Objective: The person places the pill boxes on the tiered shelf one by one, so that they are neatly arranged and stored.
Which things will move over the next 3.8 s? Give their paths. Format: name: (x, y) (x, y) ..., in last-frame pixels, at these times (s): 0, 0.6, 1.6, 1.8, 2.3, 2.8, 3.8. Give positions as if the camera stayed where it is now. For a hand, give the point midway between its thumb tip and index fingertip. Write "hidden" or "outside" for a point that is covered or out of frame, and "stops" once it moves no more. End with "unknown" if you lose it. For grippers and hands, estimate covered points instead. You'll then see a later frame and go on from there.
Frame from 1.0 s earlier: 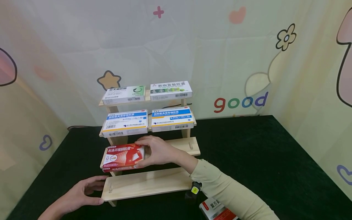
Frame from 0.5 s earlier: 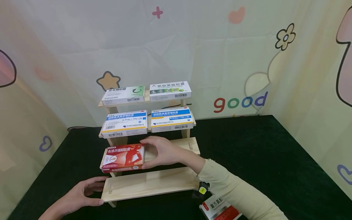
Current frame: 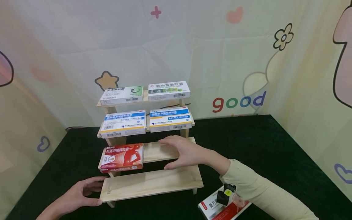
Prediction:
white and red pill box: (223, 204) (223, 204) (223, 204) (223, 204) (226, 204) (227, 202) (220, 188)
right hand: (164, 151) (198, 154) (225, 182) (229, 186) (231, 191) (232, 188) (225, 172)

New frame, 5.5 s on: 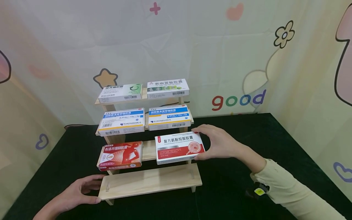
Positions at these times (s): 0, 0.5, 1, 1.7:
white and red pill box: (179, 147) (174, 148) (172, 148) hidden
right hand: (194, 142) (189, 142) (186, 143) unknown

